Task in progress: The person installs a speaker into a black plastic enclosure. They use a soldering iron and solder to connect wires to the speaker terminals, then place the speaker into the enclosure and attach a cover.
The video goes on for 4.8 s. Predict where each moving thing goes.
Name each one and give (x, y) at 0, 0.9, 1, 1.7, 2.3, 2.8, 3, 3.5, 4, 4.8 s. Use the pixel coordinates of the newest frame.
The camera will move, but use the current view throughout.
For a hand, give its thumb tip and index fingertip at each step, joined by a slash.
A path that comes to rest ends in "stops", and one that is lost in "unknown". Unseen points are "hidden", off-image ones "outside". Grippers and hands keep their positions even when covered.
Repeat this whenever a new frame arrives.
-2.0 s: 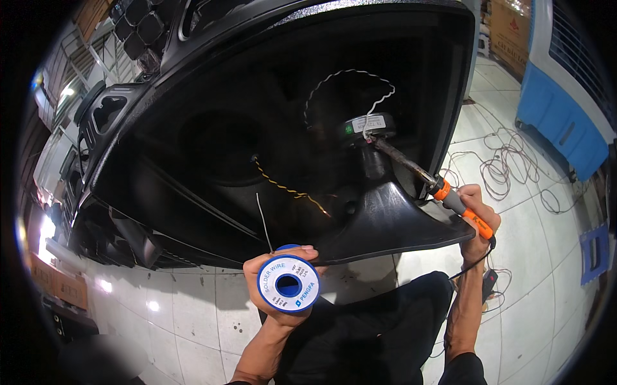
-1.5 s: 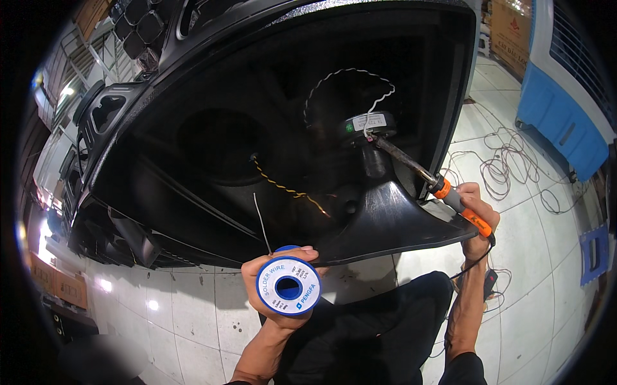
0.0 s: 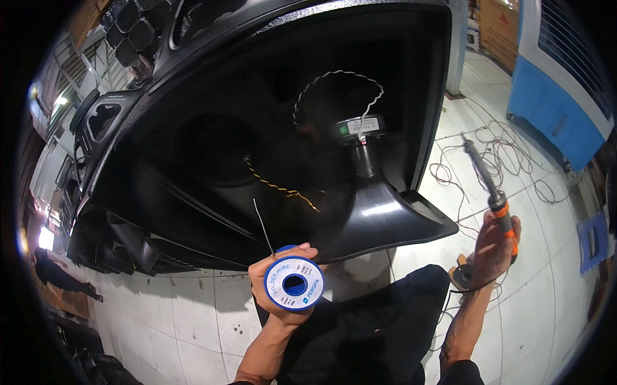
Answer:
orange-handled soldering iron: (496, 201) (484, 305) (480, 305) (455, 292) hidden hidden hidden hidden hidden (454, 290)
blue and white solder wire spool: (294, 283) (262, 300) (262, 300) (265, 305) stops
black horn tweeter: (374, 193) (374, 193) (374, 193) (374, 193) (374, 193) (378, 196) (368, 181) (379, 187) (390, 195) (352, 131)
left hand: (329, 268)/(286, 254) (277, 282)/(252, 276) (276, 285)/(252, 279) (270, 304)/(259, 298) (270, 302)/(262, 300) stops
right hand: (507, 246)/(511, 218) (485, 309)/(484, 305) (481, 307)/(481, 303) (457, 299)/(459, 288) (421, 281)/(424, 269) (386, 228)/(377, 215) (407, 212)/(404, 202) (432, 213)/(427, 198) (436, 204)/(433, 198) (422, 121)/(439, 101)

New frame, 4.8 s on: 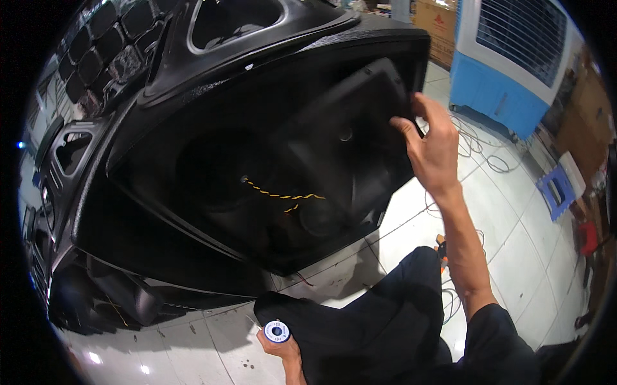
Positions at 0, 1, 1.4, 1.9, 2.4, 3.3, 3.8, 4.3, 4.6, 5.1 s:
blue and white solder wire spool: (277, 331) (358, 338) (356, 337) (344, 306) (343, 275) (342, 284) stops
left hand: (277, 323)/(270, 329) (380, 335)/(373, 330) (369, 330)/(366, 326) (353, 307)/(346, 303) (350, 278)/(338, 274) (358, 324)/(352, 315) (366, 332)/(361, 322) (365, 330)/(360, 324) (354, 354)/(349, 348) (329, 344)/(316, 338)
right hand: (401, 123)/(412, 107) (370, 311)/(365, 322) (370, 317)/(362, 320) (378, 302)/(379, 297) (402, 296)/(401, 292) (423, 253)/(435, 256) (442, 272)/(448, 279) (434, 262)/(432, 272) (402, 248)/(390, 250) (344, 274)/(342, 273)

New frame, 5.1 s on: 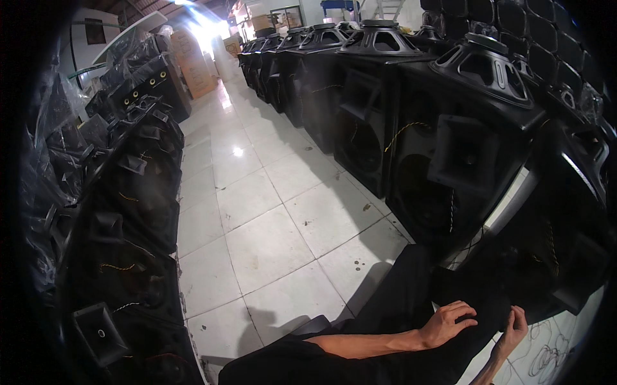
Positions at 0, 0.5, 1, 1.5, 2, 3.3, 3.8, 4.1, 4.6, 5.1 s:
round black speaker driver: (507, 284) (507, 284) (507, 284) (507, 284) (507, 284) (496, 283) (508, 287) (494, 309) (478, 305) (477, 305)
left hand: (473, 323)/(473, 313) (475, 318)/(477, 313) (446, 337)/(449, 335) (438, 312)/(438, 308) (429, 310)/(428, 307) (451, 326)/(450, 323) (463, 310)/(461, 312) (478, 306)/(499, 319) (469, 286)/(481, 297) (464, 286)/(479, 299)
right hand: (513, 310)/(508, 310) (509, 320)/(504, 324) (491, 347)/(487, 351) (532, 341)/(531, 339) (524, 334)/(524, 332) (501, 290)/(498, 294) (518, 289)/(511, 295) (513, 320)/(503, 331) (502, 341)/(488, 345) (493, 344)/(485, 346)

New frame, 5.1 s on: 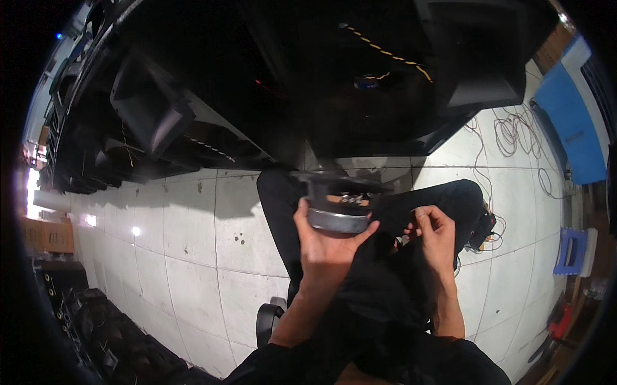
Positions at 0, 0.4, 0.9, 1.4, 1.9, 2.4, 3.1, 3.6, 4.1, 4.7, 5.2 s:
round black speaker driver: (341, 202) (250, 218) (293, 213) (328, 240) (328, 222) (330, 221) (332, 215) (333, 209) (344, 183) (374, 157) (359, 146)
yellow and black twisted wire: (390, 55) (390, 55) (390, 55) (390, 55) (390, 55) (390, 55) (390, 55) (379, 49) (376, 63) (377, 58) (375, 63)
left hand: (300, 203)/(340, 191) (214, 242)/(238, 210) (242, 234)/(293, 207) (282, 239)/(336, 222) (295, 224)/(341, 206) (304, 222)/(345, 207) (306, 220)/(342, 206) (298, 214)/(339, 205) (308, 190)/(347, 184) (339, 157)/(376, 160) (319, 147)/(358, 149)
right hand: (420, 209)/(413, 215) (501, 214)/(489, 216) (527, 242)/(516, 237) (369, 244)/(370, 228) (359, 215)/(357, 206) (361, 207)/(356, 195) (357, 204)/(356, 194) (412, 84)/(412, 72) (400, 98)/(401, 97) (414, 92)/(412, 85) (412, 111)/(414, 98)

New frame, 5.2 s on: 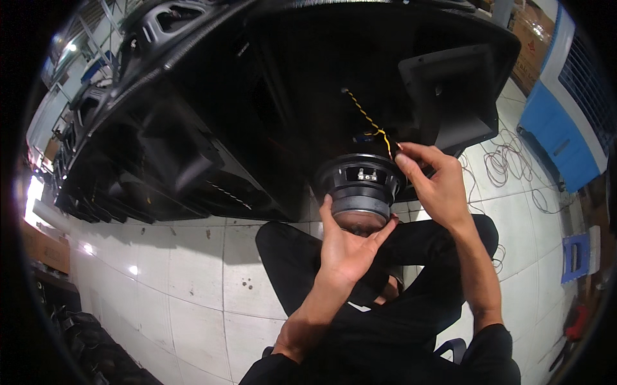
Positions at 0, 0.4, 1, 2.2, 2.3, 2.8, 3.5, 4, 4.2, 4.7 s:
round black speaker driver: (361, 193) (281, 179) (293, 141) (422, 107) (453, 101) (363, 133) (342, 152) (350, 144) (350, 145) (358, 149)
yellow and black twisted wire: (371, 121) (390, 123) hidden hidden hidden hidden (380, 118) stops
black plastic speaker enclosure: (371, 101) (371, 101) (371, 101) (371, 101) (371, 101) (371, 101) (371, 101) (371, 101) (371, 101) (361, 89)
left hand: (328, 195)/(360, 195) (217, 202)/(286, 175) (200, 197)/(313, 166) (281, 203)/(359, 191) (275, 194)/(356, 198) (246, 143)/(257, 143) (246, 147)/(247, 145) (257, 139)/(254, 134) (275, 125)/(261, 112) (288, 87)/(254, 67)
right hand: (402, 159)/(404, 148) (439, 159)/(437, 143) (357, 227)/(339, 171) (421, 202)/(545, 122) (429, 188)/(559, 118) (379, 202)/(403, 123) (342, 199)/(338, 149) (347, 188)/(330, 153) (347, 182)/(331, 155) (348, 180)/(336, 158)

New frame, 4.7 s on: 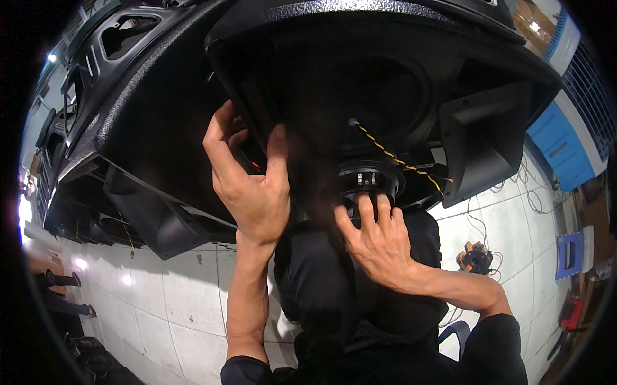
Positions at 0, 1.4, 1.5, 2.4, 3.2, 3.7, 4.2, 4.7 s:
round black speaker driver: (366, 191) (357, 189) (355, 188) (354, 191) (350, 191) (355, 189) (363, 185) (362, 190)
yellow and black twisted wire: (397, 161) (397, 161) (397, 161) (397, 161) (392, 163) (376, 173) (347, 165) (340, 155)
left hand: (282, 129)/(232, 104) (272, 134)/(231, 115) (269, 134)/(229, 117) (314, 188)/(288, 167) (350, 224)/(347, 201) (359, 221)/(353, 202) (356, 213)/(360, 198) (353, 185)/(352, 175)
right hand: (355, 226)/(342, 204) (360, 218)/(336, 203) (357, 217)/(337, 202) (357, 217)/(358, 196) (446, 197)/(446, 179) (408, 222)/(413, 217) (379, 208)/(378, 201) (375, 175)/(374, 171)

